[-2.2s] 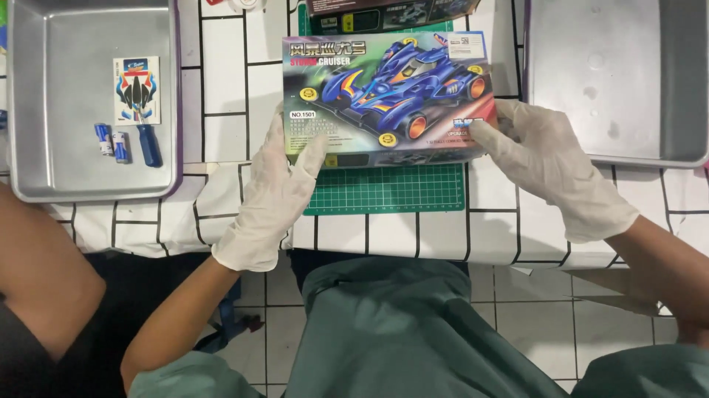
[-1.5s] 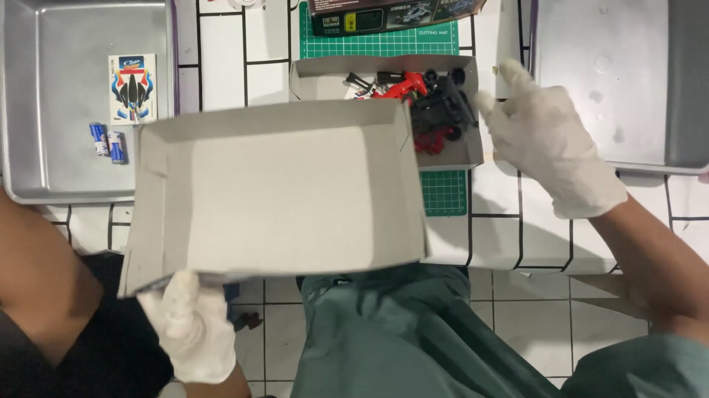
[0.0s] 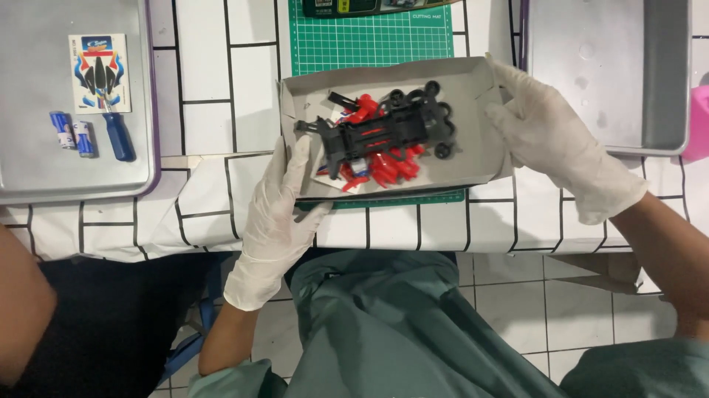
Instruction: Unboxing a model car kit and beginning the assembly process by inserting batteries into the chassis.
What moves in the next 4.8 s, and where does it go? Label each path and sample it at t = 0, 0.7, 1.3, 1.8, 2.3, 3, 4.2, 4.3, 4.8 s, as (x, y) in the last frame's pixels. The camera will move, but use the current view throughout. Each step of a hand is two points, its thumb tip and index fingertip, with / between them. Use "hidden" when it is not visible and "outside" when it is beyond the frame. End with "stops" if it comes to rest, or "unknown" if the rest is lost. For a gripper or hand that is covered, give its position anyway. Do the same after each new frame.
grey cardboard box base: (393, 130) (378, 129) (456, 108) (659, 97) (675, 70) (682, 69) outside (696, 64) (489, 131)
left hand: (328, 203)/(299, 143) (324, 201)/(282, 156) (350, 164)/(325, 107) (364, 171)/(321, 105) (360, 167)/(321, 105) stops
right hand: (490, 119)/(495, 69) (462, 105)/(499, 50) (567, 123)/(584, 149) outside/(707, 163) outside (686, 122)/outside (706, 115)/outside outside (625, 99)/(601, 71)

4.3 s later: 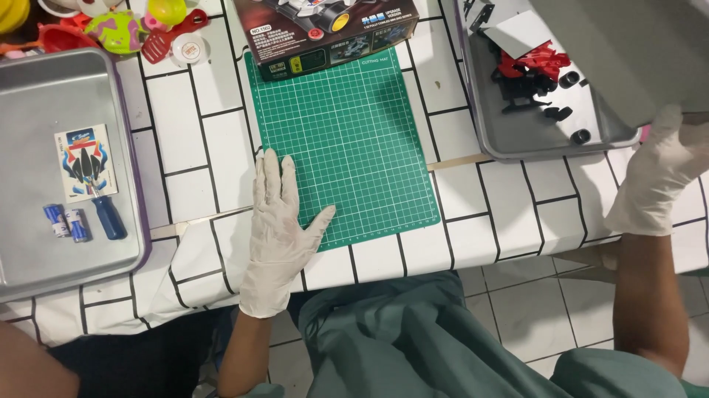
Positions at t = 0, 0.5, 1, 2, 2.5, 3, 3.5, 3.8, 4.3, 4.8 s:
grey cardboard box base: (631, 55) (450, 151) (273, 174) (192, 160) stops
dark kit box with white car picture: (328, 34) (328, 34) (328, 34) (328, 34) (328, 34) (328, 34) (328, 34) (328, 27) (323, 20) (323, 20)
red and orange sticker sheet: (517, 34) (517, 34) (517, 34) (517, 34) (461, 76) (204, 184) (192, 187) stops
right hand: (673, 117)/(680, 136) (560, 106)/(538, 81) (540, 109)/(518, 100) (501, 167)/(491, 143) (508, 75)/(497, 71) (476, 164)/(468, 149) (471, 198)/(475, 195) (488, 195)/(494, 200) (494, 200)/(490, 196) (499, 198)/(493, 195)

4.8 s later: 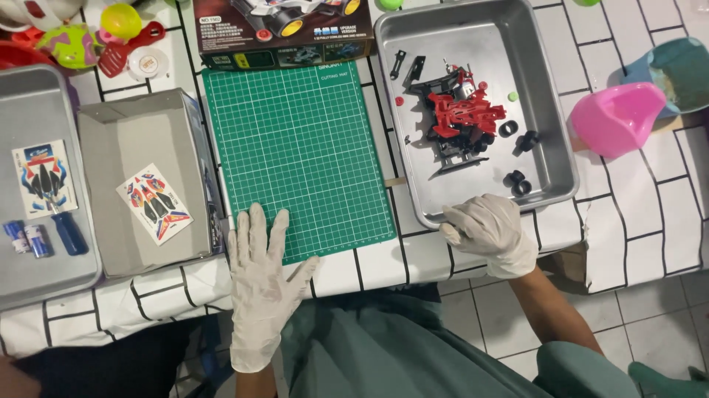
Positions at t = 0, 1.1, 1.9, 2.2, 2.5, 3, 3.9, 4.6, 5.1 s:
green cutting mat: (297, 157) (297, 157) (297, 154) (294, 166) (291, 179) (296, 197) (292, 154) stops
left hand: (316, 257)/(281, 209) (322, 257)/(268, 208) (311, 262)/(275, 207) (312, 286)/(277, 227) (306, 293)/(259, 237) (283, 305)/(246, 267) (298, 264)/(258, 216) (290, 258)/(249, 218) (289, 258)/(247, 220)
right hand: (451, 215)/(446, 211) (427, 233)/(438, 211) (435, 225)/(440, 210) (463, 221)/(442, 213) (364, 253)/(370, 213) (367, 291)/(371, 253) (448, 168)/(444, 146) (436, 162)/(465, 109) (484, 145)/(478, 130)

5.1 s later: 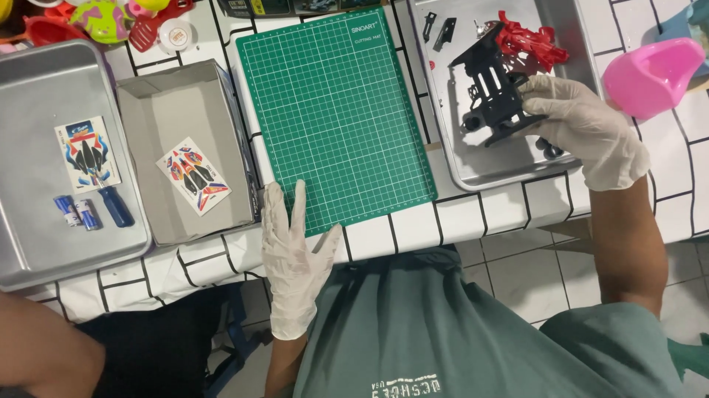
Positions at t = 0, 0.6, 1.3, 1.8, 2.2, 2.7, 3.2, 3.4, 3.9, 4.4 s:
black car chassis: (495, 86) (462, 112) (341, 176) stops
small metal battery contact: hidden hidden hidden hidden (492, 29) (458, 55) (364, 119) (373, 120) (380, 110) (387, 94)
left hand: (338, 224)/(300, 186) (333, 225)/(292, 183) (353, 223)/(334, 200) (359, 223)/(327, 182) (356, 222)/(321, 179) (361, 225)/(327, 183) (352, 221)/(324, 183) stops
right hand: (528, 105)/(521, 91) (476, 138)/(482, 97) (483, 76)/(471, 50) (518, 20)/(527, 27) (512, 32)/(496, 32) (459, 44)/(461, 38) (366, 114)/(363, 112) (379, 115)/(374, 114) (384, 107)/(372, 105) (393, 91)/(375, 87)

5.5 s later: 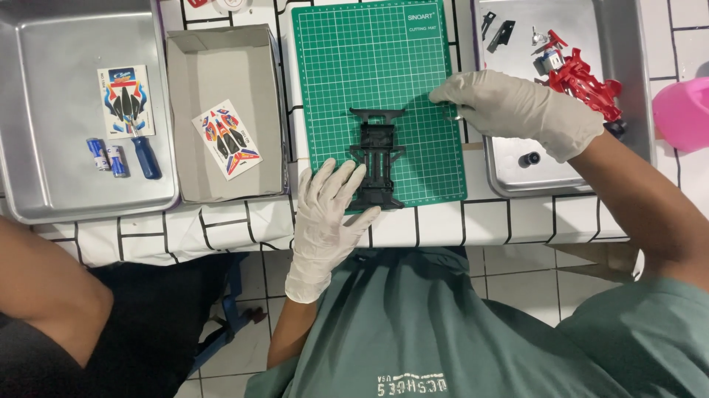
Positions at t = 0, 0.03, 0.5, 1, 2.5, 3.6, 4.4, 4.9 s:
small metal battery contact: (441, 105) (441, 105) (434, 118) (424, 125) (374, 136) (373, 135) (376, 128) (376, 128)
left hand: (378, 207)/(362, 168) (378, 207)/(362, 169) (378, 208)/(363, 167) (384, 209)/(349, 147) (400, 200)/(357, 138) (398, 200)/(358, 138) (396, 195)/(368, 137) (397, 195)/(368, 136)
right hand: (465, 102)/(436, 101) (464, 103)/(440, 97) (435, 129)/(423, 113) (431, 133)/(420, 120) (388, 139)/(364, 95) (393, 131)/(371, 106) (575, 28)/(559, 16) (561, 54)/(556, 37)

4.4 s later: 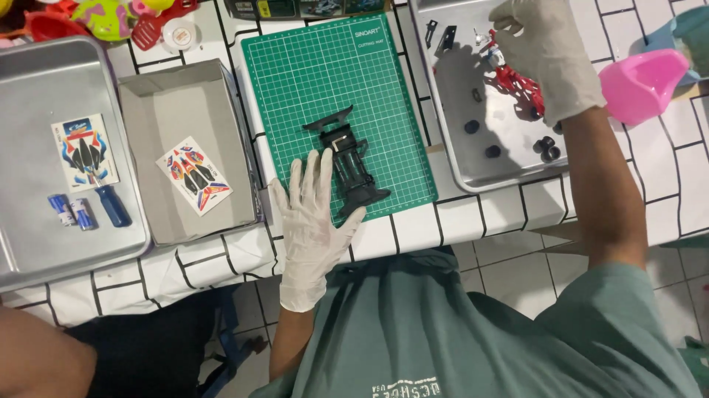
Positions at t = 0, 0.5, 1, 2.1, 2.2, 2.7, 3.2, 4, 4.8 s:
right hand: (508, 25)/(492, 15) (503, 49)/(496, 33) (504, 16)/outside (354, 139)/(323, 105) (356, 137)/(326, 105) (381, 109)/(362, 87) (380, 122)/(351, 105) (347, 142)/(321, 115) (347, 142)/(335, 125)

